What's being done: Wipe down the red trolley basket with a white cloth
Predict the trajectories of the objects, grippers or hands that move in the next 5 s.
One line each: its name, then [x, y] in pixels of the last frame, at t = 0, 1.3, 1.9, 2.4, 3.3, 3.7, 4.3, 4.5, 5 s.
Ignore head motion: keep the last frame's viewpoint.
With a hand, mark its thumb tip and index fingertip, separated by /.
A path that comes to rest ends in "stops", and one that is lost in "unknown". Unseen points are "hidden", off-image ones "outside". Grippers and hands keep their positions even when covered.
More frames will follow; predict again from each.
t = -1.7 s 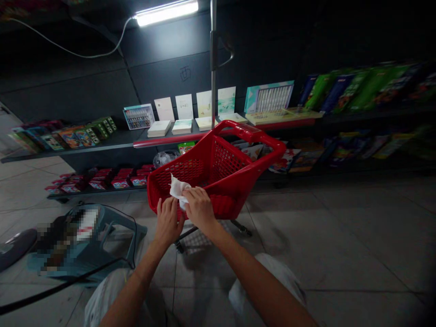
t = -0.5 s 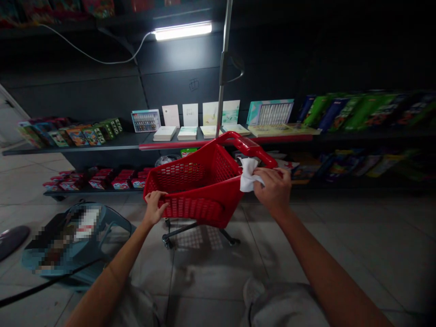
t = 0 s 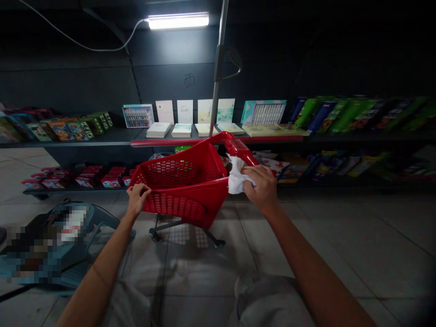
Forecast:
white cloth: [238, 175] [213, 215] [244, 162] [249, 156] [243, 163] [245, 165] [236, 166] [228, 167] [209, 176]
left hand: [150, 191]/[150, 193] [155, 203]/[149, 184] stops
right hand: [247, 179]/[238, 176] [213, 218]/[219, 216] [231, 172]/[237, 171] [263, 164]/[257, 151] [246, 164]/[245, 160] [246, 165]/[244, 160] [237, 169]/[232, 162] [223, 171]/[220, 167] [211, 177]/[208, 174]

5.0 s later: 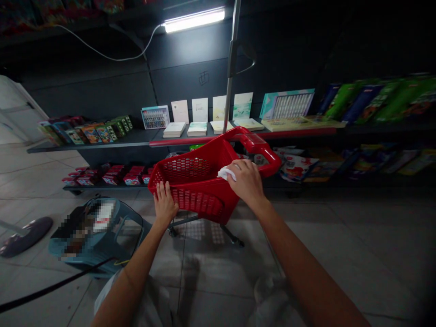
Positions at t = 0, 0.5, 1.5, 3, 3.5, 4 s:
red shopping trolley: [202, 178] [204, 179] [200, 176] [188, 180] [184, 180] [182, 183]
white cloth: [228, 173] [235, 174] [204, 190] [190, 193] [193, 193] [207, 176]
left hand: [174, 200]/[167, 182] [176, 202]/[169, 182] [201, 203]/[189, 184] unknown
right hand: [230, 174]/[227, 170] [239, 172]/[241, 170] [213, 188]/[206, 187] [197, 192]/[189, 189] [206, 192]/[192, 191] [220, 180]/[207, 182]

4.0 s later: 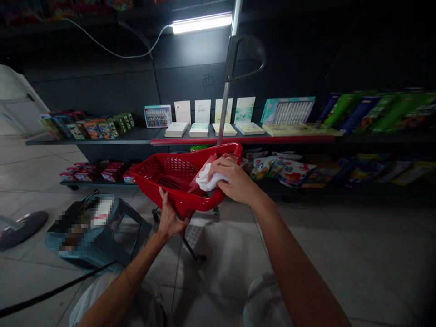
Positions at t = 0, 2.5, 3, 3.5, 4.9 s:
red shopping trolley: [184, 182] [201, 187] [195, 188] [188, 186] [185, 190]
white cloth: [209, 176] [247, 178] [237, 185] [257, 155] [221, 149]
right hand: [222, 181]/[209, 181] [255, 180]/[243, 181] [243, 184]/[233, 186] [271, 159]/[269, 144] [220, 144]/[232, 125]

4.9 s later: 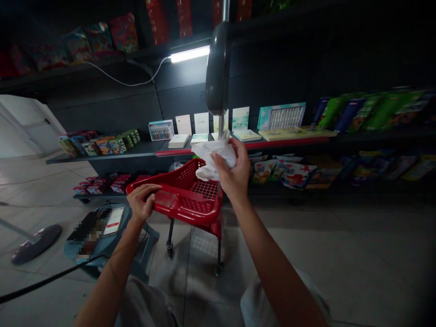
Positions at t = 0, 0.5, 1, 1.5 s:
red shopping trolley: [187, 193] [203, 191] [216, 187] [212, 190]
white cloth: [214, 157] [197, 175] [190, 180] [215, 197]
left hand: [154, 194]/[161, 189] [154, 179]/[161, 175] [189, 189]/[182, 197] [161, 178]/[161, 184]
right hand: [212, 153]/[222, 138] [197, 173]/[200, 165] [192, 183]/[193, 177] [222, 197]/[214, 191]

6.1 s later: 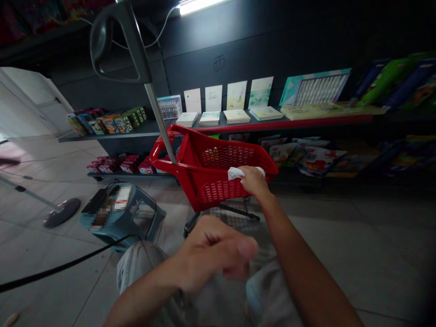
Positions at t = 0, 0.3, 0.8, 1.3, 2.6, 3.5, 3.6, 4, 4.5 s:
red shopping trolley: [217, 171] [216, 167] [215, 166] [215, 165] [216, 168] [215, 167] [214, 167] [212, 165] [209, 164]
white cloth: [240, 173] [239, 172] [213, 174] [252, 174] [252, 180] [228, 180] [229, 180] [254, 180] [221, 176]
right hand: [244, 176]/[237, 172] [239, 176]/[234, 170] [210, 175]/[207, 166] [252, 171]/[244, 167] [256, 177]/[250, 171] [223, 177]/[219, 170] [226, 177]/[221, 170] [256, 175]/[247, 170] [219, 175]/[212, 165]

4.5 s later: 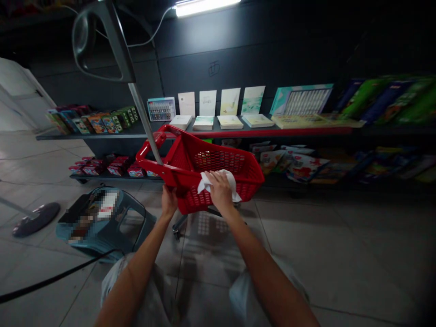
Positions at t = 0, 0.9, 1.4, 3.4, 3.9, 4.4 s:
white cloth: [215, 183] [247, 188] [199, 193] hidden [264, 197] [245, 192]
right hand: [212, 183]/[205, 172] [252, 184]/[250, 176] [201, 190]/[207, 189] unknown

